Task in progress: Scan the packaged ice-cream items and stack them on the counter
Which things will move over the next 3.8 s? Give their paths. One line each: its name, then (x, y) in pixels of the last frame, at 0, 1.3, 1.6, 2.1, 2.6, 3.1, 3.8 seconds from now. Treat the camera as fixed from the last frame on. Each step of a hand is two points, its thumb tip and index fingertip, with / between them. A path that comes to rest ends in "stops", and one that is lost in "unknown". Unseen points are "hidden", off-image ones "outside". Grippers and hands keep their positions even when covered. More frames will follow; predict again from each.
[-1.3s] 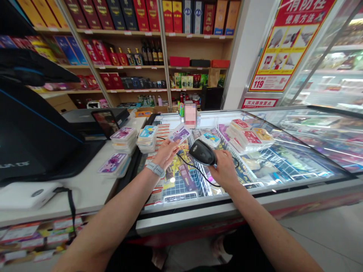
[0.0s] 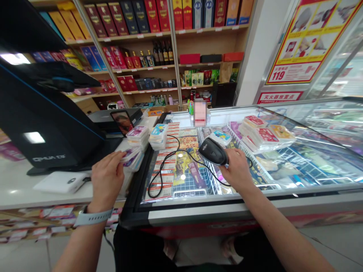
blue-label ice-cream pack: (221, 136) (222, 139) (211, 137) (192, 133) (195, 135) (196, 135) (178, 127)
left hand: (122, 162)/(128, 152) (217, 143)/(217, 138) (209, 137)/(211, 135) (186, 135)/(189, 135) (190, 142)/(195, 135) (190, 142)/(195, 136) (171, 133)/(171, 125)

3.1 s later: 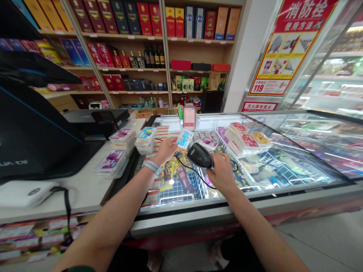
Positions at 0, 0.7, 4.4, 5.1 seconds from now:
blue-label ice-cream pack: (184, 139) (166, 131) (107, 157) (107, 157)
purple-label ice-cream pack: (209, 142) (209, 142) (209, 142) (191, 145)
left hand: (178, 146)/(184, 140) (158, 136)/(159, 128) unknown

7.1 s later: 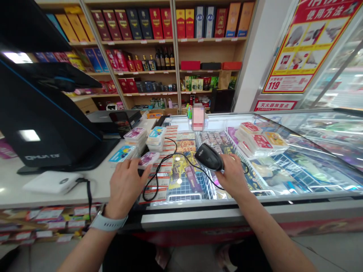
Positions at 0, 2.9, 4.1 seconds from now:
black handheld barcode scanner: (209, 157) (218, 153) (212, 156)
red-label ice-cream pack: (262, 141) (225, 136) (187, 138)
left hand: (150, 166)/(141, 161) (219, 144)/(222, 139) (186, 144)/(182, 144)
right hand: (217, 167)/(215, 160) (223, 163)/(224, 156) (219, 166)/(218, 158)

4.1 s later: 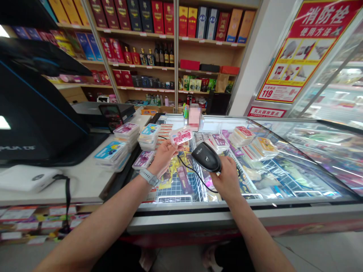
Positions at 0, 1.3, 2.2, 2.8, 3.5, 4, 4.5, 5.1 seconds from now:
red-label ice-cream pack: (182, 138) (150, 140) (145, 159) stops
purple-label ice-cream pack: (219, 141) (219, 141) (219, 141) (219, 141) (215, 139) (192, 139) (186, 137) (187, 138)
left hand: (181, 144)/(177, 143) (146, 146)/(146, 142) (141, 163)/(147, 156) (206, 152)/(209, 139) (215, 150)/(218, 146) (185, 140)/(186, 140) (183, 144)/(180, 143) (187, 147)/(185, 143)

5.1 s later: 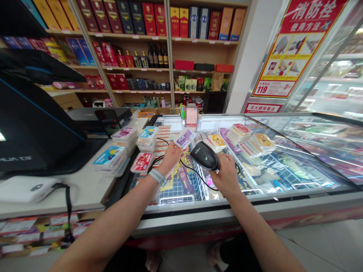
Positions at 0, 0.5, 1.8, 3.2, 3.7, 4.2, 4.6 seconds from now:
purple-label ice-cream pack: (185, 138) (185, 139) (139, 156) (141, 161) stops
yellow-label ice-cream pack: (217, 141) (217, 141) (217, 141) (217, 141) (215, 142) (200, 143) (187, 143)
left hand: (185, 148)/(183, 143) (186, 148)/(184, 144) (128, 166)/(131, 160) unknown

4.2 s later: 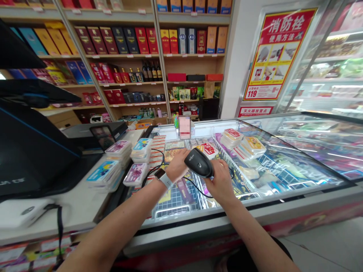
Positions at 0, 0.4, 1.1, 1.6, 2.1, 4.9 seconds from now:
yellow-label ice-cream pack: (192, 150) (180, 152) (172, 147) (171, 147) (167, 141) (133, 171)
left hand: (191, 161)/(193, 160) (175, 157)/(175, 157) (174, 156)/(171, 154) (172, 155)/(169, 154) (162, 152)/(159, 151) (194, 156)/(194, 156)

